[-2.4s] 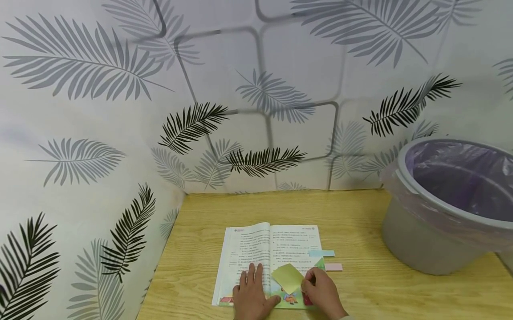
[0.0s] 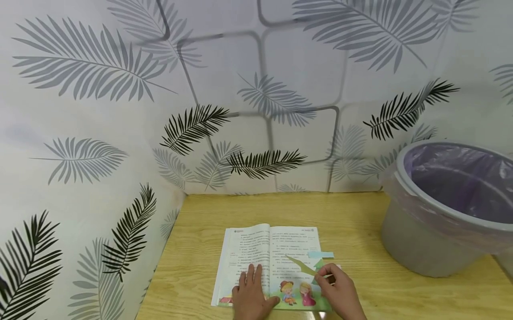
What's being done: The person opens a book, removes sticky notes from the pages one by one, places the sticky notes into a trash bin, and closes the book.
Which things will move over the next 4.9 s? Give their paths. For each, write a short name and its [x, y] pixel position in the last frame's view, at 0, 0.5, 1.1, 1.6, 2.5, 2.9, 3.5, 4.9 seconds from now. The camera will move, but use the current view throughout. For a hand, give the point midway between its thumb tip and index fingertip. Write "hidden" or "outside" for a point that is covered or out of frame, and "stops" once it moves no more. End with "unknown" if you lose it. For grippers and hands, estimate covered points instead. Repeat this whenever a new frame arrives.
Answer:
yellow square sticky note: [302, 266] [303, 267] [304, 266] [307, 267] [311, 263] [312, 263] stops
right hand: [313, 267] [314, 267] [316, 268] [317, 267] [321, 263] stops

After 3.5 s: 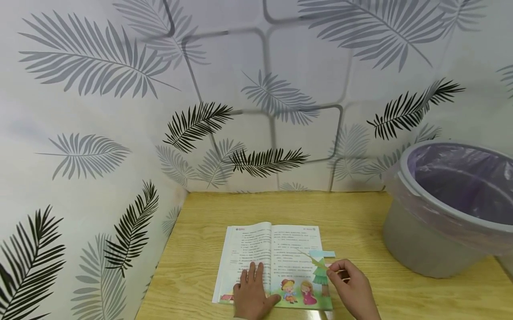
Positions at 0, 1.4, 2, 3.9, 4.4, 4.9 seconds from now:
yellow square sticky note: [314, 261] [317, 263] [321, 259] hidden [347, 249] [348, 249]

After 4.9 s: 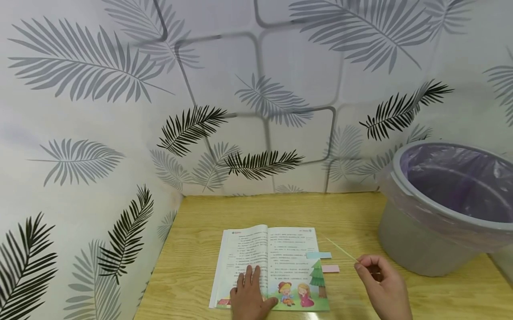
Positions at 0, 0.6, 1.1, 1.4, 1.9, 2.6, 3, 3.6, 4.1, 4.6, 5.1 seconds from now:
yellow square sticky note: [343, 250] [349, 240] [394, 219] [429, 211] [466, 195] [468, 213] [468, 216] [472, 216] [479, 219] [478, 218] hidden
right hand: [351, 254] [361, 247] [404, 235] [435, 227] [477, 215] [480, 215] [474, 216] [473, 214] [479, 215] [480, 211] [471, 213]

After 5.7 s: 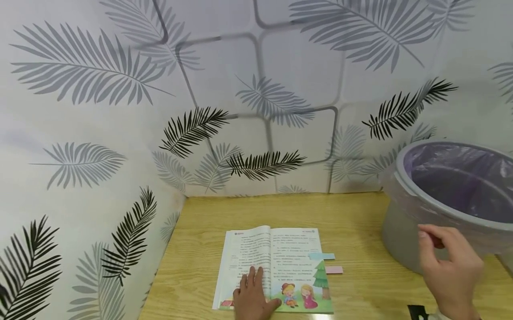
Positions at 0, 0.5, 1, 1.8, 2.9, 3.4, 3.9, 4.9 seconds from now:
right hand: [414, 222] [377, 231] [345, 239] [338, 248] [331, 244] [326, 246] stops

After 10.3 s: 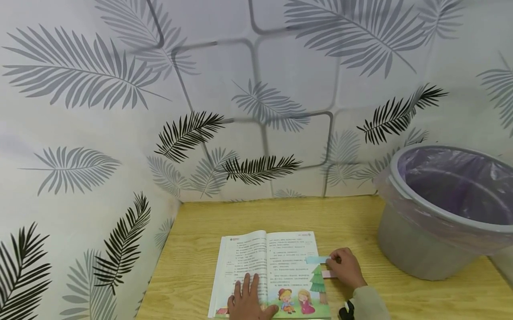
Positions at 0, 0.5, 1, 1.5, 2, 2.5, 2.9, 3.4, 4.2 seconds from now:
light blue sticky note strip: [319, 260] [321, 259] [319, 260] [320, 260] [320, 259] [326, 250] [326, 239] [339, 234] [360, 232]
right hand: [325, 252] [327, 251] [326, 252] [327, 252] [328, 251] [331, 246] [332, 235] [348, 232] [369, 234]

